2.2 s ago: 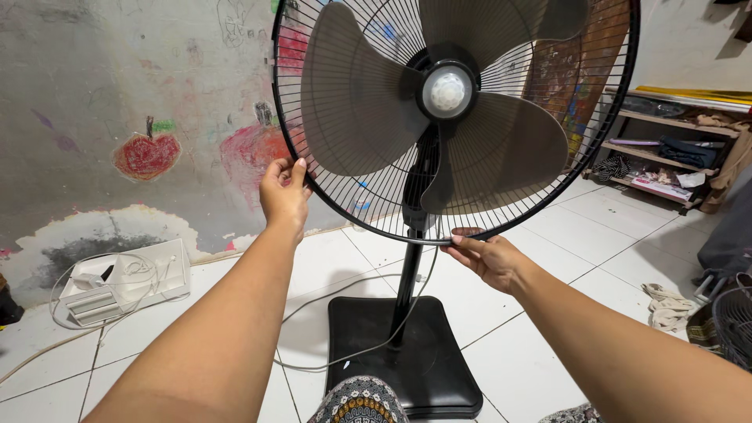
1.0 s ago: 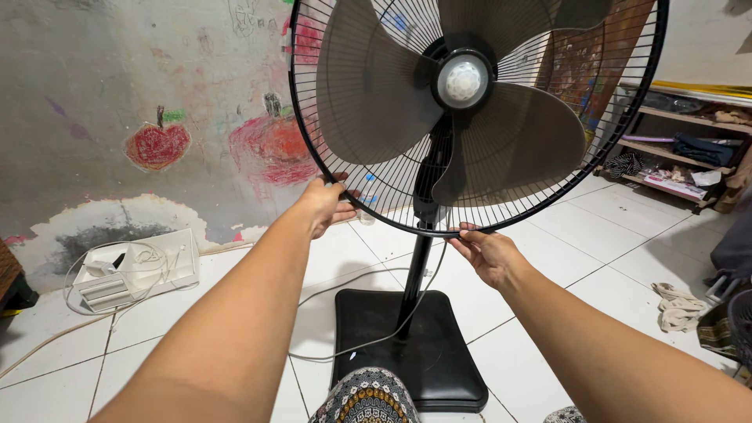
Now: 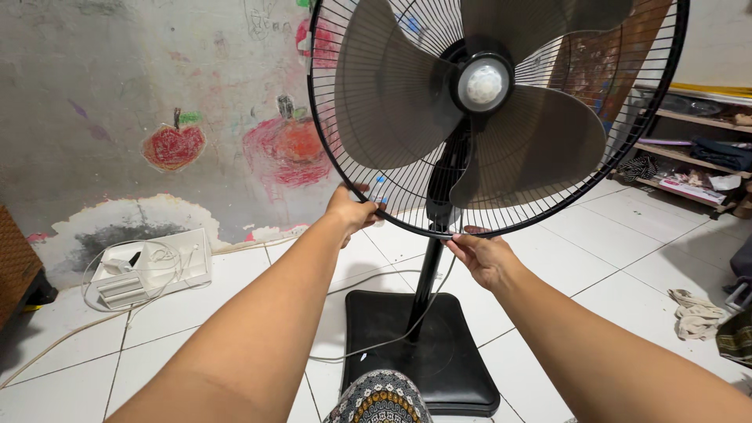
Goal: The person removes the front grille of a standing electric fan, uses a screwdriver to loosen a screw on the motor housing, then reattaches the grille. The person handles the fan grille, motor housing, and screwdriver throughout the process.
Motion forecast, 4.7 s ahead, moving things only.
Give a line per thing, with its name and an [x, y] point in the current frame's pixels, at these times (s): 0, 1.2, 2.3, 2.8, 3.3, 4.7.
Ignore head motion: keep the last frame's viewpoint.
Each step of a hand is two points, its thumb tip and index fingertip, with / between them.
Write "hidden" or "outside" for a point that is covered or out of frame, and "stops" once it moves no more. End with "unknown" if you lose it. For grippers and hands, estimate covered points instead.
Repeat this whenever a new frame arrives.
left hand: [372, 204]/[364, 192] [362, 197]/[369, 198] [348, 187]/[356, 190] [337, 173]/[343, 174] [337, 179]/[344, 177] [328, 165]/[339, 170]
right hand: [458, 237]/[462, 232] [451, 232]/[449, 230] [451, 232]/[446, 230] [452, 232]/[448, 230] [451, 234]/[446, 232] [451, 233]/[444, 236]

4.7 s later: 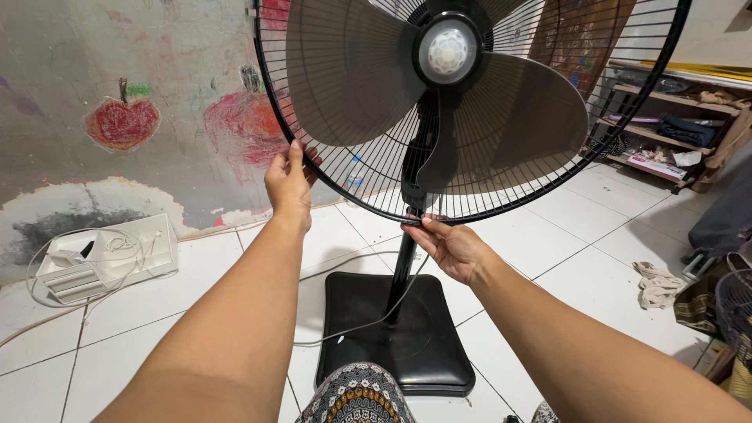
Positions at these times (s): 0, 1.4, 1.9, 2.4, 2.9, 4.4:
black standing fan with wire grille: [447, 66] [436, 65] [431, 54] [417, 64] [412, 64] [410, 56]
left hand: [294, 144]/[307, 150] [281, 133]/[268, 126] [282, 97]/[245, 58] [606, 118]/[589, 99] [603, 121]/[583, 119] [544, 145]/[549, 112]
right hand: [428, 218]/[421, 220] [550, 167]/[548, 166] [575, 154]/[564, 153] [599, 133]/[585, 129] [593, 129]/[585, 127] [580, 138]/[571, 125]

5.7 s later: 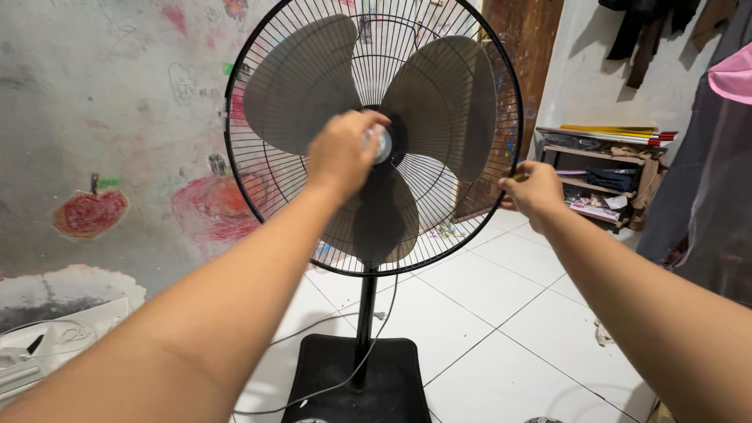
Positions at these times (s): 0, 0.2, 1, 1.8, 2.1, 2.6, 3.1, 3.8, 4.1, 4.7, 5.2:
black standing fan with wire grille: [376, 146] [360, 145] [390, 144] [374, 142] [379, 143] [381, 146] [383, 146] [389, 153] stops
left hand: [379, 129]/[382, 123] [274, 109]/[256, 77] [232, 102]/[223, 104] [237, 52]/[232, 43] [245, 41]/[242, 45] [237, 35]/[241, 52] [248, 48]/[250, 37] [279, 30]/[275, 28] [280, 19]/[281, 12] [288, 0]/outside outside
right hand: [500, 180]/[502, 178] [501, 152]/[505, 148] [512, 142]/[516, 135] [498, 68]/[500, 57] [498, 74]/[502, 62] [489, 34]/[490, 29] outside [305, 27]/[315, 9] [304, 22]/outside [297, 14]/[314, 7] [305, 3]/[319, 14]

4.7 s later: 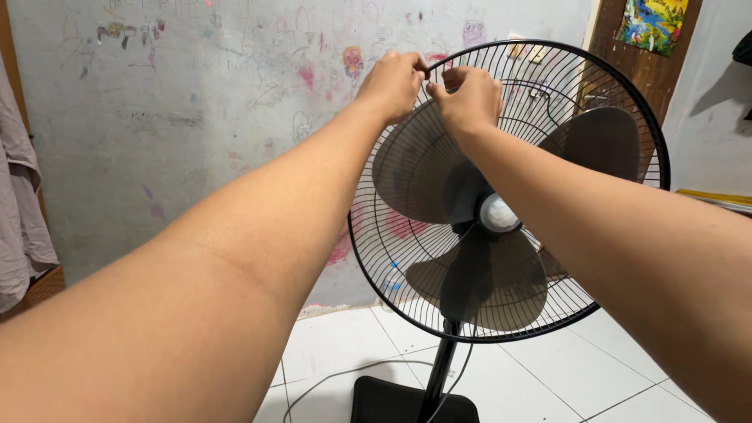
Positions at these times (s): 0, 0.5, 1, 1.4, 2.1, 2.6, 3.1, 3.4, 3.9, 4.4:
left hand: [423, 71]/[423, 66] [432, 69]/[432, 65] [426, 70]/[420, 63] [427, 67]/[421, 61] [436, 61]/[425, 62] [422, 70]/[412, 68] [418, 91]/[418, 72] [381, 153]/[368, 144] [367, 174]/[361, 151] [362, 168]/[353, 148]
right hand: [430, 82]/[446, 75] [437, 73]/[448, 81] [432, 72]/[444, 79] [433, 73]/[444, 78] [431, 75]/[447, 74] [425, 78]/[438, 72] [422, 85]/[420, 63] [406, 105]/[410, 90] [385, 144]/[384, 126] [369, 153]/[379, 116]

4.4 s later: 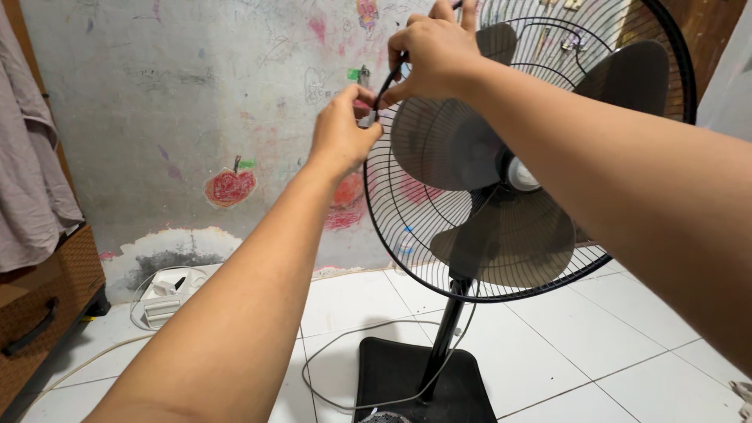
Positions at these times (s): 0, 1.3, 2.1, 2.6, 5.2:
black standing fan with wire grille: [521, 172] [535, 164] [532, 173] [549, 197] hidden
left hand: [379, 124]/[370, 103] [410, 106]/[410, 106] [589, 146]/[558, 126] [603, 141]/[574, 129] unknown
right hand: [386, 108]/[397, 68] [418, 81]/[423, 67] [554, 98]/[588, 23] outside outside

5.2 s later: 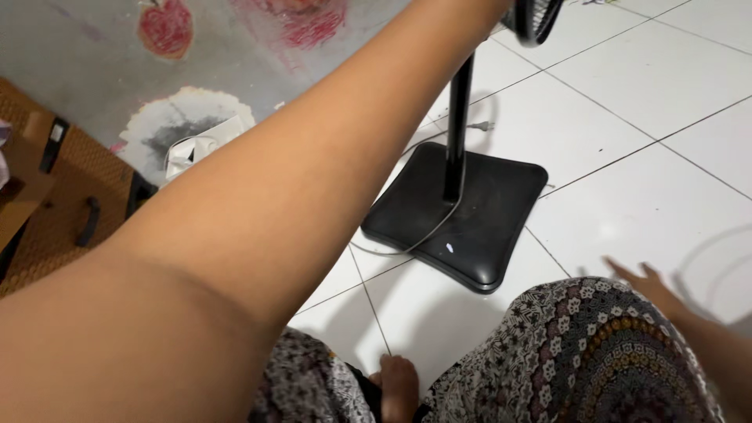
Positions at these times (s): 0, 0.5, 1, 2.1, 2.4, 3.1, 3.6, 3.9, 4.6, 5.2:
green-handled screwdriver: hidden hidden [619, 200] hidden hidden hidden outside outside outside outside
right hand: [631, 288]/[648, 266] [602, 273]/[598, 271] [639, 171]/[622, 179] unknown

